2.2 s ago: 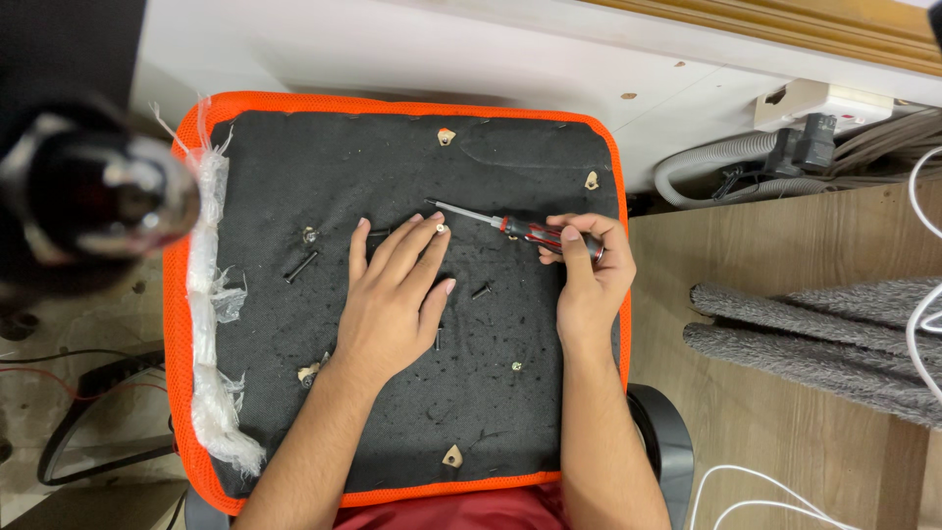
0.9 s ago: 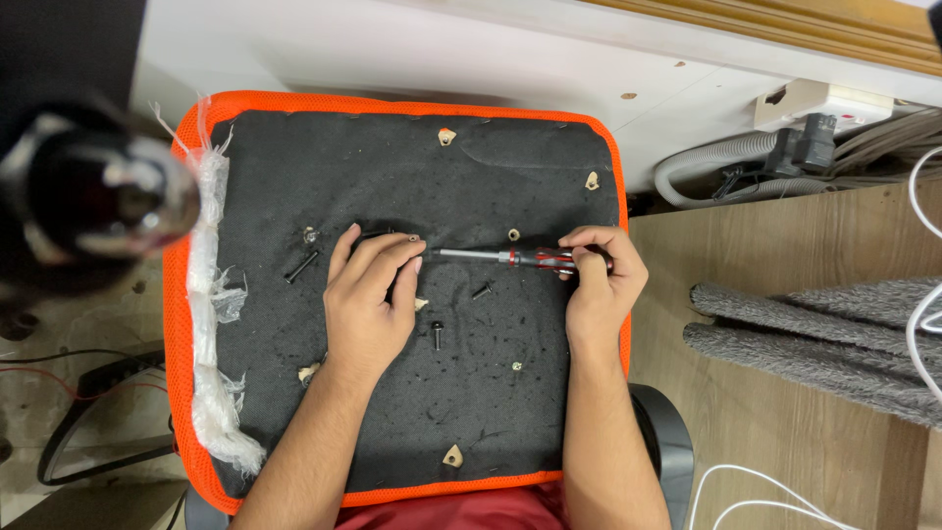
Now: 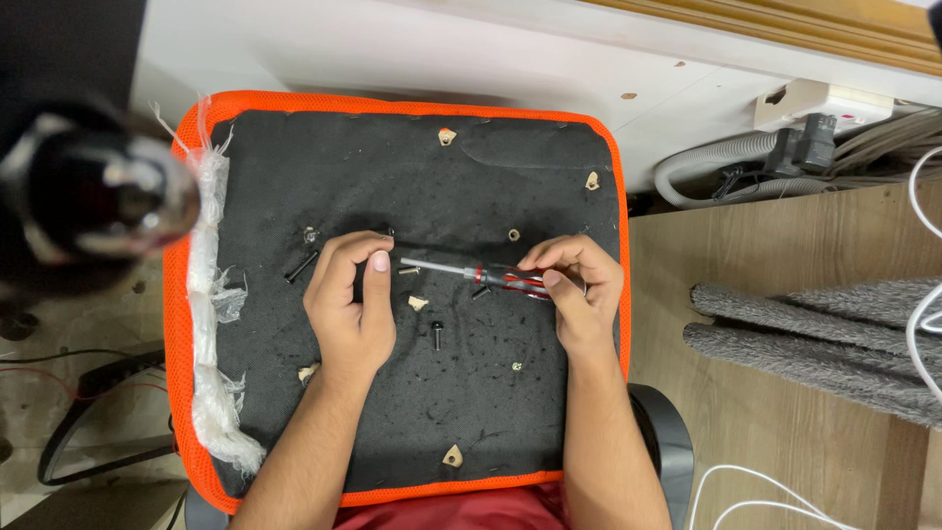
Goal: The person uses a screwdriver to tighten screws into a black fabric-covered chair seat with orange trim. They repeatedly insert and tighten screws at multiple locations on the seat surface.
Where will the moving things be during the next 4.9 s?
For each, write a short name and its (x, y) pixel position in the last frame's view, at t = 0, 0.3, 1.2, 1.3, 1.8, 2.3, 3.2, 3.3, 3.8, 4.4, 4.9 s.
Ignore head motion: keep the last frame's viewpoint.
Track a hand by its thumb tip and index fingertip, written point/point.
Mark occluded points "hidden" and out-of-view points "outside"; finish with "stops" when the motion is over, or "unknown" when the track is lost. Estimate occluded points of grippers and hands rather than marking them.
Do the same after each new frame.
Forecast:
red and black screwdriver: (493, 277) (482, 313) (458, 344) stops
dark screw with shiny head: (409, 271) (409, 271) (446, 275) (455, 282) (465, 280) (475, 278) (468, 283) (473, 281) (510, 264) (507, 273) hidden
left hand: (383, 251)/(388, 241) (393, 254)/(395, 252) (444, 277)/(439, 268) (451, 283)/(447, 270) (450, 291)/(459, 262) (457, 295)/(456, 264) (460, 296)/(454, 277) (465, 305)/(459, 279) (479, 300)/(478, 285) (470, 300)/(469, 279) (494, 302)/(491, 266)
right hand: (553, 277)/(544, 267) (540, 293)/(522, 289) (479, 291)/(481, 272) (472, 296)/(471, 274) (460, 297)/(463, 284) (486, 280)/(486, 270) (472, 297)/(475, 275) (475, 297)/(480, 275) (513, 269)/(520, 254) (502, 275)/(511, 264) (498, 271)/(510, 271)

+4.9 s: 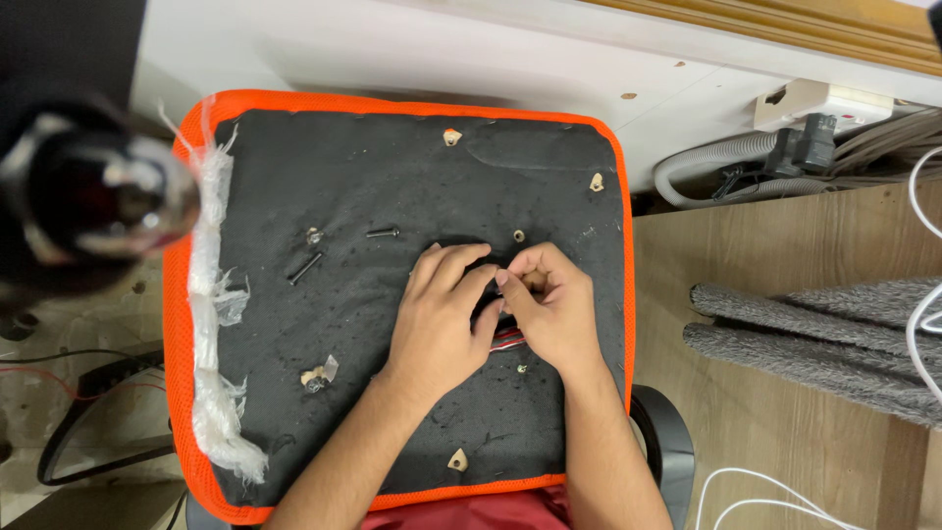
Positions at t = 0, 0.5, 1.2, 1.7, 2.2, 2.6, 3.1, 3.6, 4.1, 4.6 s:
red and black screwdriver: (495, 342) (495, 342) (495, 342) (495, 342) (495, 342) (495, 342) (464, 317) (469, 306) (453, 314) (453, 314)
dark screw with shiny head: hidden hidden hidden (563, 230) (513, 231) hidden hidden hidden (520, 243) (526, 247)
left hand: (494, 304)/(491, 268) (481, 288)/(479, 273) (470, 287)/(470, 276) (477, 297)/(474, 274) (479, 299)/(475, 276) (481, 299)/(475, 276) (475, 294)/(468, 267) (484, 283)/(473, 267) (505, 298)/(482, 273) (491, 297)/(475, 277)
right hand: (498, 273)/(510, 274) (496, 289)/(493, 273) (477, 285)/(476, 271) (558, 241)/(567, 223) (515, 238)/(521, 230) (503, 239)/(510, 234) (496, 237)/(517, 239) (510, 249)/(524, 251) (520, 251)/(528, 239) (515, 253)/(529, 241)

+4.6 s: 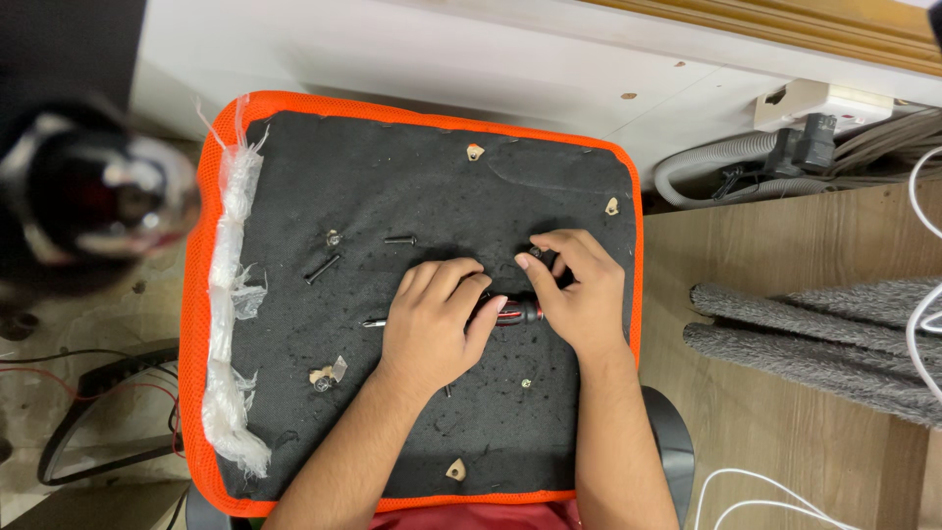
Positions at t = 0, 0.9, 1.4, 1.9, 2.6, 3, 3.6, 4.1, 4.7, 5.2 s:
left hand: (500, 301)/(484, 280) (476, 286)/(473, 280) stops

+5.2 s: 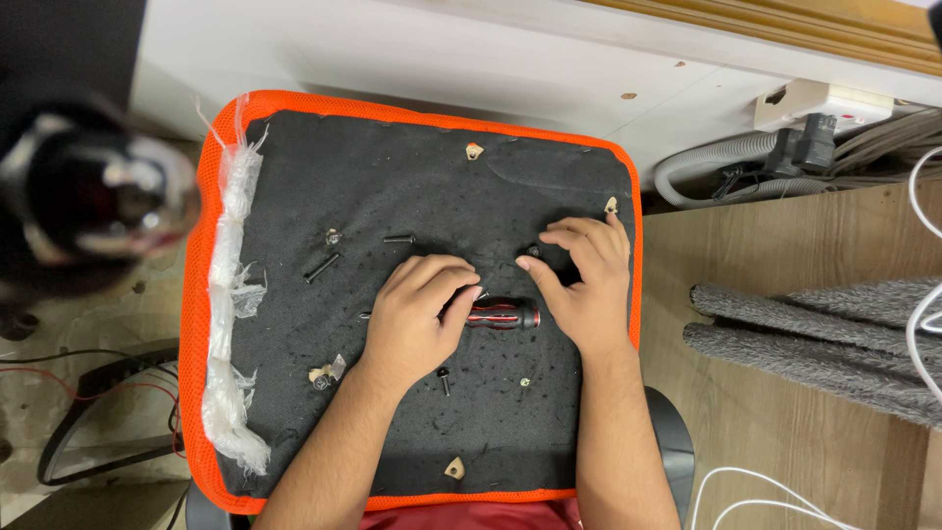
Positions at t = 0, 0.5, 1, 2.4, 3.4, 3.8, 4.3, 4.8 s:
right hand: (522, 260)/(544, 238) (527, 261)/(543, 217) (530, 269)/(541, 223) stops

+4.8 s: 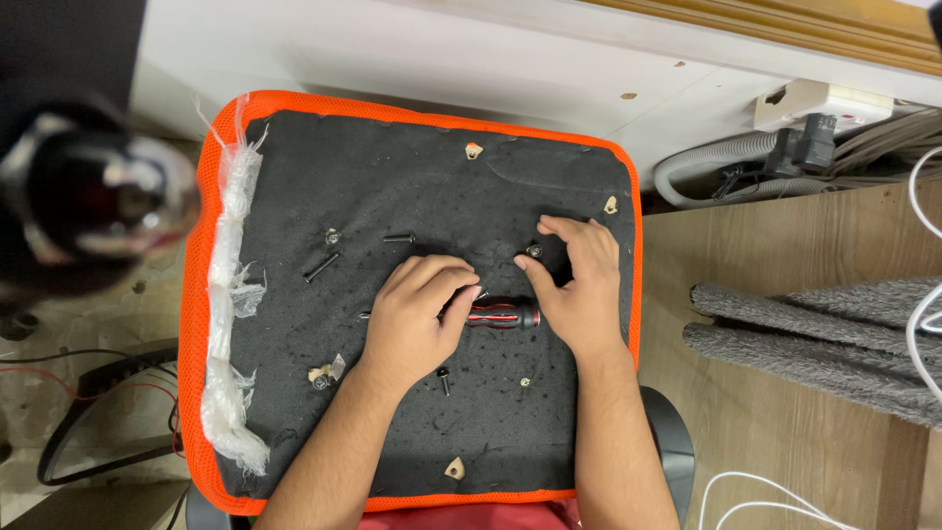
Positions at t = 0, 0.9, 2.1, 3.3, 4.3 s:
red and black screwdriver: (462, 315) (462, 315) (462, 315) (462, 315) (528, 244)
dark screw with shiny head: (534, 252) (534, 252) (534, 254) (454, 275) (447, 281)
left hand: (473, 287)/(472, 279) (473, 287)/(472, 281) (473, 287)/(470, 279) (462, 280)/(456, 263) (452, 280)/(445, 271)
right hand: (526, 258)/(541, 227) (529, 255)/(536, 235) (531, 257)/(534, 245) (454, 338)/(470, 282) (544, 256)/(540, 242)

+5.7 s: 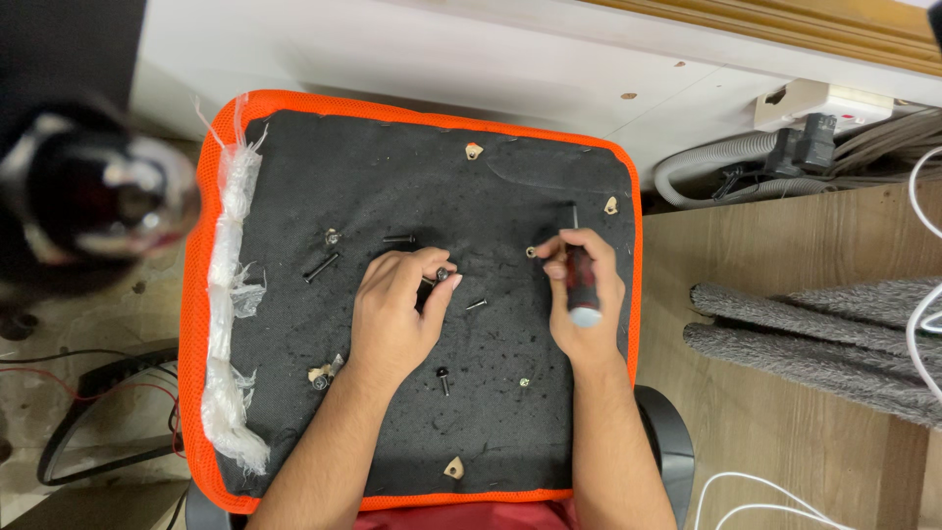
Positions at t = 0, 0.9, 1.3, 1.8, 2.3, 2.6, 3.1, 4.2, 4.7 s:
red and black screwdriver: (578, 265) (606, 261) (593, 260) (619, 245) (612, 224) (601, 227) (597, 198) (623, 217) (609, 222)
dark screw with shiny head: (440, 275) (444, 281) (473, 297) (495, 282) (516, 268) (513, 265) (527, 262) (522, 267) hidden
left hand: (452, 275)/(443, 256) (460, 281)/(450, 260) (487, 301)/(475, 279) (524, 285)/(514, 273) (519, 274)/(512, 259) (518, 271)/(512, 253) (530, 271)/(516, 263) (520, 267)/(519, 254) (516, 264)/(524, 250)
right hand: (554, 260)/(562, 235) (555, 253)/(569, 238) (544, 249)/(549, 235) (568, 244)/(557, 238) (557, 230)/(542, 232) (546, 235)/(534, 238) (548, 230)/(543, 242) (559, 235)/(554, 241) (552, 240)/(560, 234)

